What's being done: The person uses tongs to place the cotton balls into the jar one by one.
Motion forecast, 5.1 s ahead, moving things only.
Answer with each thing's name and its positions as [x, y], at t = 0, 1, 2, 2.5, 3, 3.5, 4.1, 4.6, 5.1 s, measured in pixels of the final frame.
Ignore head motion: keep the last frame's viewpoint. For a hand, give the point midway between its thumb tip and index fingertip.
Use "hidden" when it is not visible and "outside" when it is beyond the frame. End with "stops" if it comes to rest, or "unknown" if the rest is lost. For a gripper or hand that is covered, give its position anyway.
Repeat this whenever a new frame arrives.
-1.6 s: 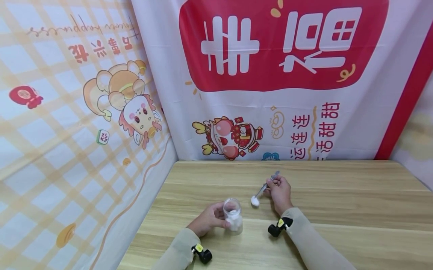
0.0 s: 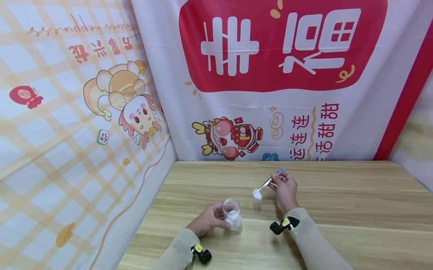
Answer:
metal tweezers: [271, 179] [270, 175] [269, 174] [267, 173] [265, 172] [263, 171] [259, 173] [256, 174] [250, 177]
white cotton ball: [257, 194] [256, 191] [254, 190] [252, 190] [250, 189] [248, 189] [244, 192] [240, 193] [235, 198]
right hand: [271, 173] [270, 168] [270, 166] [268, 165] [266, 164] [265, 163] [260, 165] [256, 166] [249, 169]

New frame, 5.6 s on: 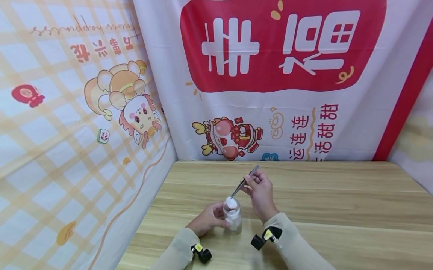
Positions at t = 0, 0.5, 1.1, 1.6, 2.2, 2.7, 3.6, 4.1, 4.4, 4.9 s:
metal tweezers: [245, 181] [244, 184] [243, 186] [244, 185] [250, 183] [258, 183] [272, 185] [281, 186] [287, 187] [295, 191]
right hand: [244, 173] [243, 177] [243, 178] [244, 177] [250, 174] [258, 174] [271, 175] [280, 176] [284, 177] [292, 181]

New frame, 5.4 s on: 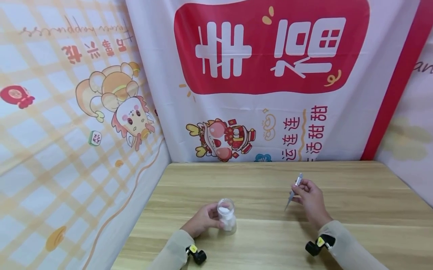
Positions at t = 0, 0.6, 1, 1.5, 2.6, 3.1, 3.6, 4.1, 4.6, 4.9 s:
metal tweezers: [294, 191] [300, 195] [301, 199] [303, 199] [303, 201] stops
right hand: [289, 183] [296, 186] [297, 188] [297, 189] [296, 192] [296, 193] [297, 195] stops

